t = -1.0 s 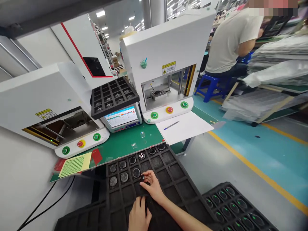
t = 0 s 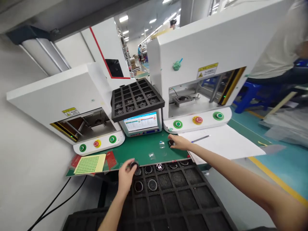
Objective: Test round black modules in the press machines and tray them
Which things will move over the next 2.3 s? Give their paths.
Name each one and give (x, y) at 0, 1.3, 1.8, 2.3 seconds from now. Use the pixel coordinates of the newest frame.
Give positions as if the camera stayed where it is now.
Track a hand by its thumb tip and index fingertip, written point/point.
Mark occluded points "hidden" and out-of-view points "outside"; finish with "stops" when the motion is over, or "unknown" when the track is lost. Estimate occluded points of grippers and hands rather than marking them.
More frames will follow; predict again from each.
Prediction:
round black module: (134, 166) (138, 147) stops
round black module: (182, 98) hidden (196, 104) (199, 142)
right hand: (165, 141)/(165, 138) (177, 96)/(178, 94) (192, 104)/(195, 102) (193, 142)/(191, 139)

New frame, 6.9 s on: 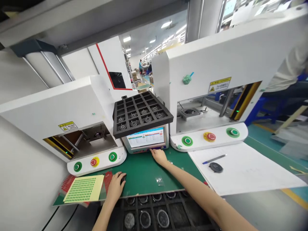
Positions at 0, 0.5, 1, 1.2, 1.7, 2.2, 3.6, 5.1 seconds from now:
round black module: (122, 179) (139, 195) outside outside outside outside outside outside
left hand: (124, 179)/(126, 175) (140, 204)/(143, 194) outside outside outside outside outside outside
right hand: (149, 153)/(150, 150) (150, 201)/(149, 199) outside outside outside outside (153, 172)/(153, 168) outside/(170, 220)

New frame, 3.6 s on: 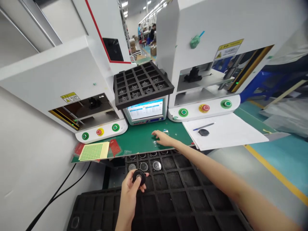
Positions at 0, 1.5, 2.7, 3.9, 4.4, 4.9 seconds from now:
round black module: (139, 177) (150, 173) (168, 159) (171, 163) stops
round black module: (204, 132) (204, 132) (207, 128) (182, 179) (185, 183) (185, 179)
left hand: (143, 173)/(143, 173) (153, 171)/(154, 168) (171, 165)/(173, 161) (184, 182)/(188, 179) (188, 185)/(190, 181) (187, 182)/(189, 178)
right hand: (151, 137)/(150, 134) (155, 171)/(163, 158) (206, 127)/(208, 124) (200, 177)/(211, 167) (201, 181)/(203, 169) (199, 177)/(210, 166)

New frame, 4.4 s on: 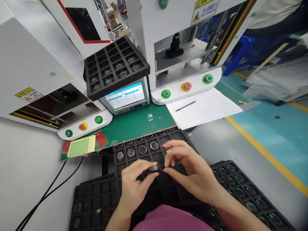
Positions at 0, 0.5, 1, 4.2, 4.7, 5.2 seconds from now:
round black module: (77, 207) (77, 207) (77, 207) (86, 212) (81, 213) (121, 195)
left hand: (157, 171)/(159, 167) (156, 168)/(157, 165) (155, 168)/(157, 165) (85, 213)/(82, 213) (79, 209)/(78, 209) (111, 200)/(119, 195)
right hand: (167, 166)/(165, 156) (165, 163)/(170, 154) (165, 163)/(168, 151) unknown

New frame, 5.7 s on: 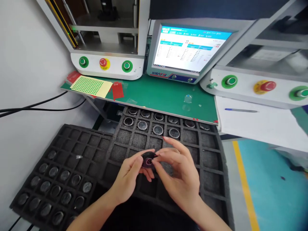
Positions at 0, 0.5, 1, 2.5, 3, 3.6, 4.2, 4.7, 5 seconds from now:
round black module: (149, 160) (145, 152) (146, 157) (157, 187) (159, 186) (159, 182) (162, 172) (161, 175) (161, 174)
left hand: (146, 156)/(156, 152) (140, 147)/(150, 146) (147, 155)/(154, 150) (168, 222)/(163, 170) (169, 217)/(166, 170) (167, 205)/(165, 164) (167, 192)/(168, 158) stops
right hand: (157, 164)/(159, 163) (169, 102)/(175, 95) (175, 145)/(193, 137) (168, 167)/(192, 161) (168, 166)/(187, 152) (174, 168)/(198, 160) (167, 176)/(175, 156) (166, 178)/(175, 152) (165, 178)/(173, 151)

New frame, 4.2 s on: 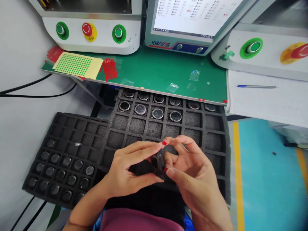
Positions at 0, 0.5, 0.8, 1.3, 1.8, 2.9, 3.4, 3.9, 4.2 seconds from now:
round black module: (160, 162) (160, 165) (159, 164) (156, 171) (147, 154) (159, 162) (161, 161) (165, 164) (163, 163)
left hand: (165, 182)/(168, 147) (165, 183)/(170, 148) (165, 184)/(169, 148) (162, 197)/(165, 152) (147, 152)/(157, 151) (163, 167)/(171, 159) (166, 166)/(174, 157) (170, 170)/(176, 160) (162, 161)/(172, 165)
right hand: (166, 167)/(177, 144) (165, 170)/(176, 139) (164, 169)/(175, 137) (160, 179)/(160, 135) (172, 155)/(173, 141) (164, 151)/(167, 144) (163, 157)/(170, 147) (167, 158)/(175, 152) (185, 159)/(179, 147)

